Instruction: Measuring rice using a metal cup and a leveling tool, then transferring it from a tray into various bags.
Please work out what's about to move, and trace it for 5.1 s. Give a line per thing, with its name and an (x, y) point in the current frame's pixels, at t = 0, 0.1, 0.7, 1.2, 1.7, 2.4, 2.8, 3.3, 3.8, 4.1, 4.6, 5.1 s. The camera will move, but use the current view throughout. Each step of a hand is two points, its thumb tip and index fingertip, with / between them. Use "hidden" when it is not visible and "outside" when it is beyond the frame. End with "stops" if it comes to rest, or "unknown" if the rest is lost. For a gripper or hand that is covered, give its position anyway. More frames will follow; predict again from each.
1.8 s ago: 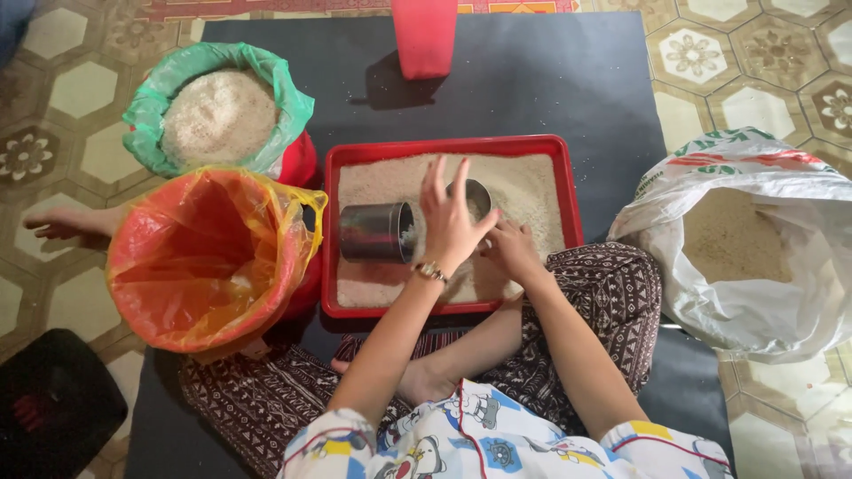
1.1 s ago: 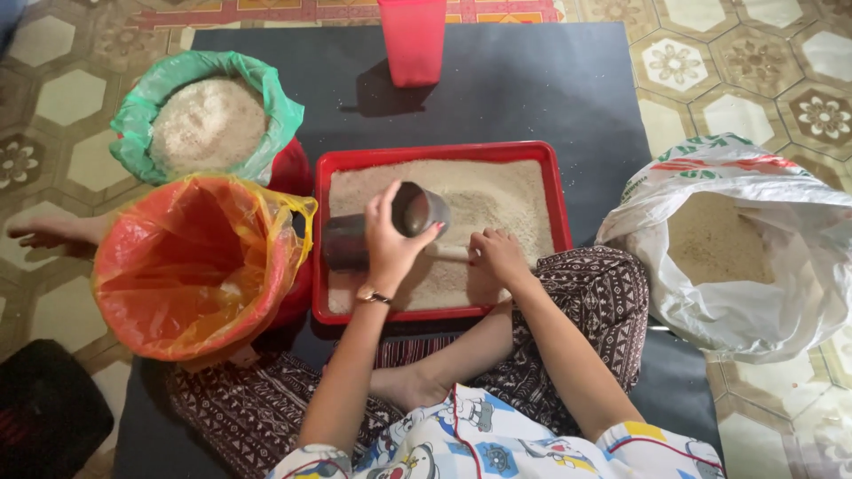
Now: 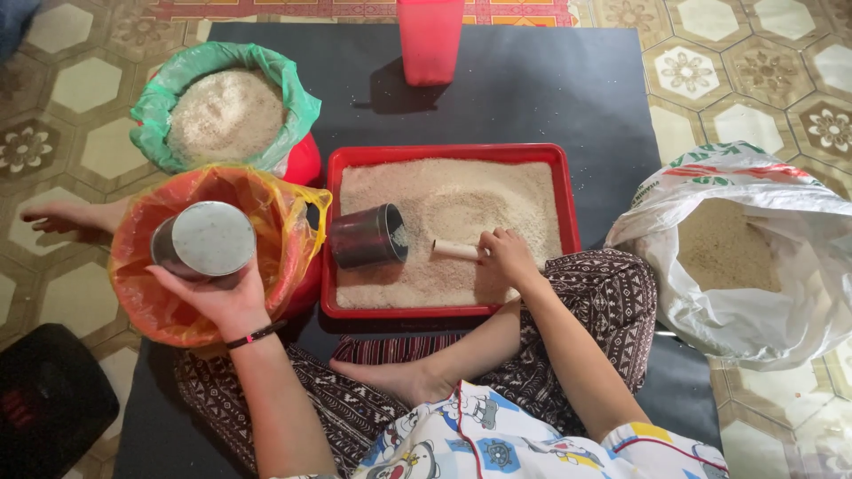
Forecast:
large dark metal scoop cup: (369, 237) (369, 237) (369, 237) (369, 237) (369, 237) (373, 234) (375, 228) (416, 202) (402, 212) (387, 215) (407, 179) (437, 169)
small shiny metal measuring cup: (204, 242) (203, 241) (199, 241) (309, 203) (469, 221) (474, 165) (482, 206) (505, 211) (493, 203) (460, 212) stops
white leveling tube: (470, 253) (471, 253) (462, 279) (468, 293) (468, 293) (468, 293) (468, 293) (468, 293) (468, 293) (468, 293) (468, 293) (459, 291)
left hand: (154, 269)/(172, 241) (153, 271)/(173, 241) (153, 270)/(163, 238) (337, 204)/(235, 192) (482, 246)/(456, 188) (394, 250)/(342, 229) (401, 241)/(344, 213) (443, 231)/(403, 181) (392, 215)/(355, 217) (376, 222)/(340, 224) (439, 207)/(372, 166) (459, 211)/(443, 169)
right hand: (480, 258)/(483, 249) (480, 258)/(482, 247) (466, 285)/(468, 269) (470, 259)/(470, 244) (474, 257)/(471, 215) (468, 173)/(477, 179) (486, 220)/(490, 224) (515, 218)/(510, 226) (499, 224)/(495, 225) (461, 237)/(462, 237) (470, 285)/(472, 268) (472, 285)/(468, 273)

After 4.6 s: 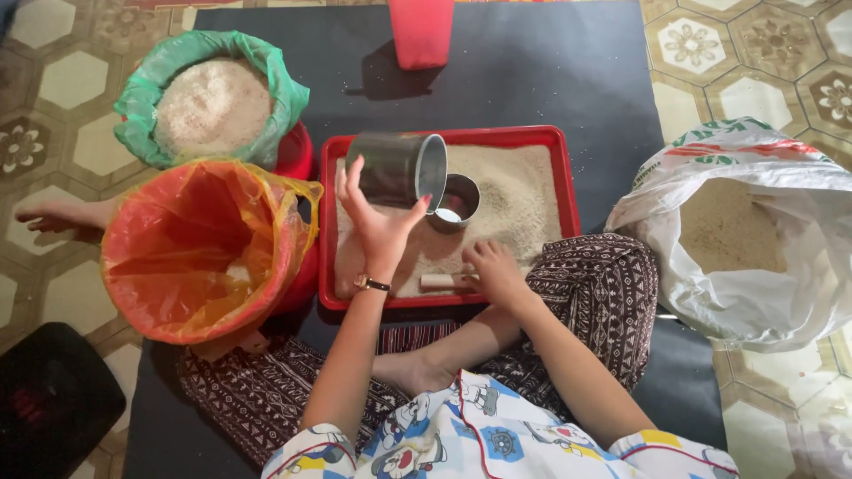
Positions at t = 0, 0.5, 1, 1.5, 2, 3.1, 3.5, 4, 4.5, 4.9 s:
large dark metal scoop cup: (397, 170) (428, 159) (378, 187) (380, 227) (374, 231) stops
small shiny metal measuring cup: (454, 202) (454, 202) (454, 202) (454, 202) (454, 202) (223, 227) (208, 234) (220, 223) (447, 194) (474, 194)
white leveling tube: (458, 281) (455, 283) (482, 236) (464, 176) (478, 246) (467, 236) (469, 237) (469, 238) (484, 235) (484, 235)
left hand: (431, 198)/(362, 157) (452, 201)/(434, 159) (419, 217)/(374, 190) (413, 246)/(364, 219) (460, 216)/(433, 178) (169, 241)/(186, 231) (156, 265)/(181, 246) (204, 229)/(171, 228) (471, 215)/(426, 165) (456, 212)/(440, 181)
right hand: (466, 276)/(468, 259) (469, 276)/(464, 264) (496, 249)/(497, 231) (476, 191)/(482, 177) (492, 252)/(489, 237) (485, 236)/(485, 232) (483, 239)/(484, 232) (477, 240)/(479, 226) (472, 228)/(486, 195) (473, 222)/(477, 214)

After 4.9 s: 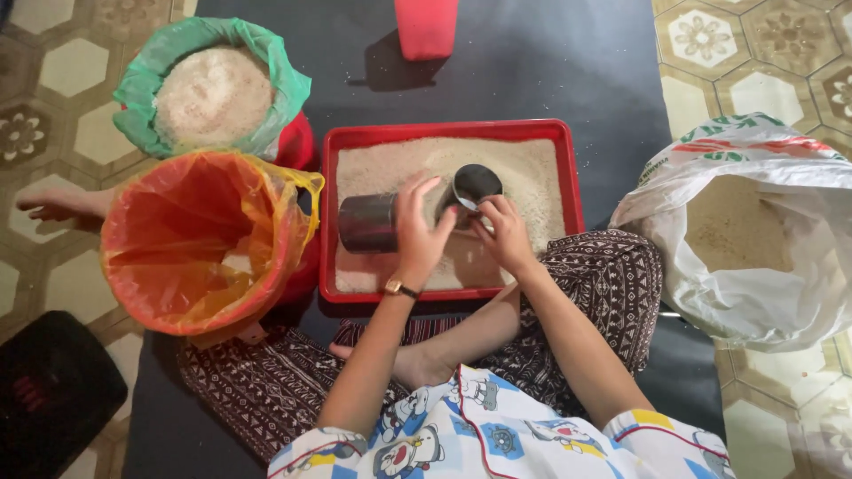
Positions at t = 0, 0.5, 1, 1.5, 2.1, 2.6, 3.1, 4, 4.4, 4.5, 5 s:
large dark metal scoop cup: (371, 222) (375, 221) (389, 175) (399, 191) (377, 207) (375, 191) (401, 164) (368, 209) (364, 217) stops
small shiny metal measuring cup: (473, 193) (513, 180) (506, 188) (500, 182) (455, 202) stops
white leveling tube: (477, 229) (477, 229) (477, 229) (477, 229) (477, 229) (477, 229) (473, 246) (465, 250) (437, 208) (441, 187) (437, 201)
left hand: (454, 211)/(438, 179) (407, 234)/(348, 203) (422, 199)/(377, 155) (422, 202)/(365, 179) (368, 210)/(340, 214) (366, 199)/(332, 199) (437, 204)/(377, 160) (405, 230)/(345, 207) (401, 243)/(346, 222) stops
right hand: (471, 221)/(475, 213) (518, 189)/(516, 193) (516, 193)/(511, 197) (517, 189)/(511, 193) (458, 230)/(462, 231) (451, 235)/(456, 204) (475, 256)/(477, 233) (477, 258)/(477, 244) (462, 219)/(461, 202) (465, 203)/(468, 183) (469, 211)/(462, 193)

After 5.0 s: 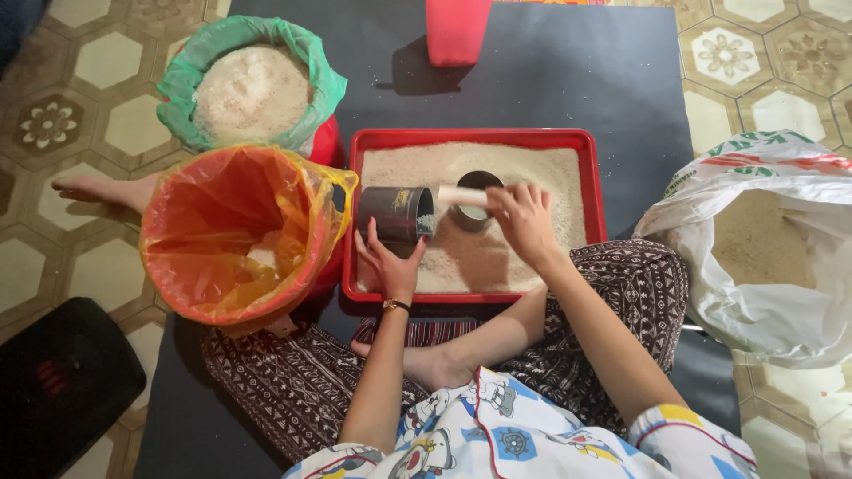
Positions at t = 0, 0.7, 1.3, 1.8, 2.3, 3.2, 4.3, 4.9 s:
small shiny metal measuring cup: (477, 200) (477, 200) (478, 198) (389, 184) (243, 210) (230, 215) (493, 219) (514, 204)
white leveling tube: (474, 197) (465, 267) (467, 264) (464, 270) (460, 268) (460, 268) (475, 268) (475, 268)
left hand: (426, 241)/(372, 218) (425, 240)/(376, 218) (500, 218)/(469, 165) (412, 198)/(337, 166) (188, 232)/(200, 224) (182, 240)/(188, 229) (489, 237)/(478, 194) (421, 225)/(367, 194)
right hand: (494, 211)/(487, 192) (475, 277)/(474, 261) (476, 273)/(477, 262) (471, 277)/(472, 263) (471, 278)/(472, 263) (472, 279)/(475, 263) (492, 252)/(495, 230) (516, 214)/(516, 225)

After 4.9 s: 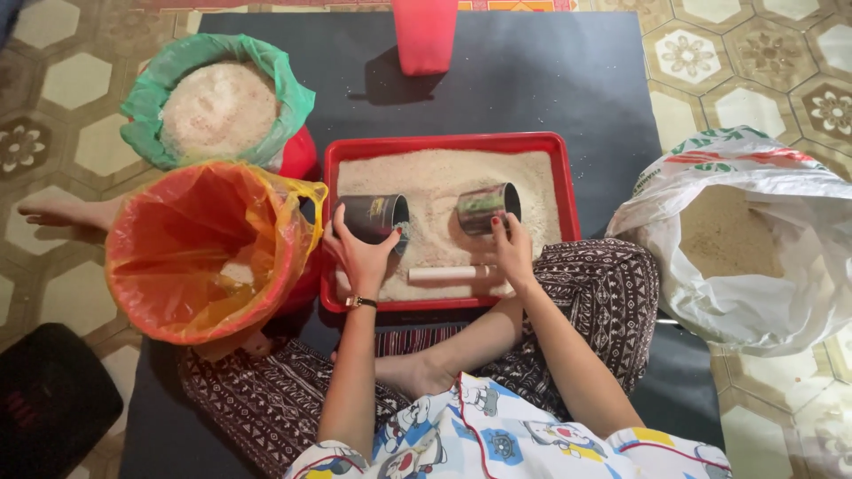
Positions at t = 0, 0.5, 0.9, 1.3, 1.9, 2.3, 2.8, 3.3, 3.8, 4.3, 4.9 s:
large dark metal scoop cup: (373, 221) (416, 200) (386, 217) (374, 223) (372, 221) (370, 218) (381, 193) (435, 163) (417, 175) (372, 236) (373, 234)
small shiny metal measuring cup: (489, 209) (495, 210) (493, 205) (464, 207) stops
white leveling tube: (451, 273) (451, 273) (451, 273) (451, 273) (451, 273) (445, 271) (443, 278) (445, 277) (447, 275) (473, 210) (459, 200)
left hand: (400, 232)/(344, 204) (440, 228)/(405, 181) (386, 222)/(338, 218) (366, 235)/(332, 238) (365, 235)/(334, 238) (365, 231)/(333, 234) (404, 211)/(341, 190) (454, 206)/(420, 162) (440, 216)/(405, 184) (400, 259)/(344, 232) (403, 259)/(344, 232)
right hand: (493, 219)/(493, 230) (507, 213)/(500, 222) (487, 223)/(492, 230) (459, 233)/(463, 228) (454, 225)/(460, 222) (457, 273)/(458, 261) (453, 285)/(450, 271) (459, 280)/(455, 266) (460, 279)/(457, 267) (487, 221)/(490, 207) (474, 211)/(473, 197)

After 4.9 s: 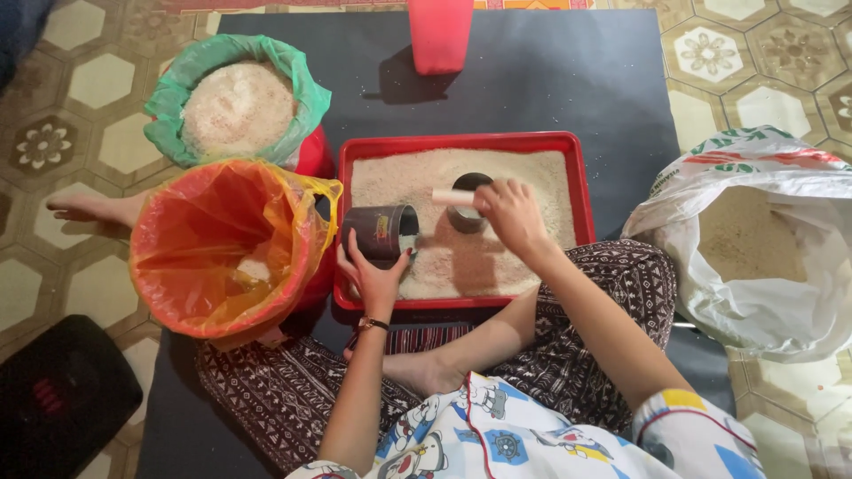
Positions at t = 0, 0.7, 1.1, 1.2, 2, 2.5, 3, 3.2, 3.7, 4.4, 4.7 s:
small shiny metal measuring cup: (470, 201) (475, 200) (457, 200) (444, 198) (264, 209) (227, 217) (207, 227) (200, 229) stops
white leveling tube: (467, 198) (481, 249) (479, 258) stops
left hand: (410, 257)/(352, 230) (499, 224)/(462, 165) (481, 215)/(440, 173) (466, 213)/(415, 171) (246, 209)/(204, 213) (174, 246)/(203, 229) (170, 260)/(189, 235) (167, 272)/(200, 231) (165, 275)/(204, 230) (175, 267)/(207, 226) (213, 244)/(224, 217)
right hand: (482, 209)/(481, 195) (488, 269)/(487, 243) (484, 266)/(486, 246) stops

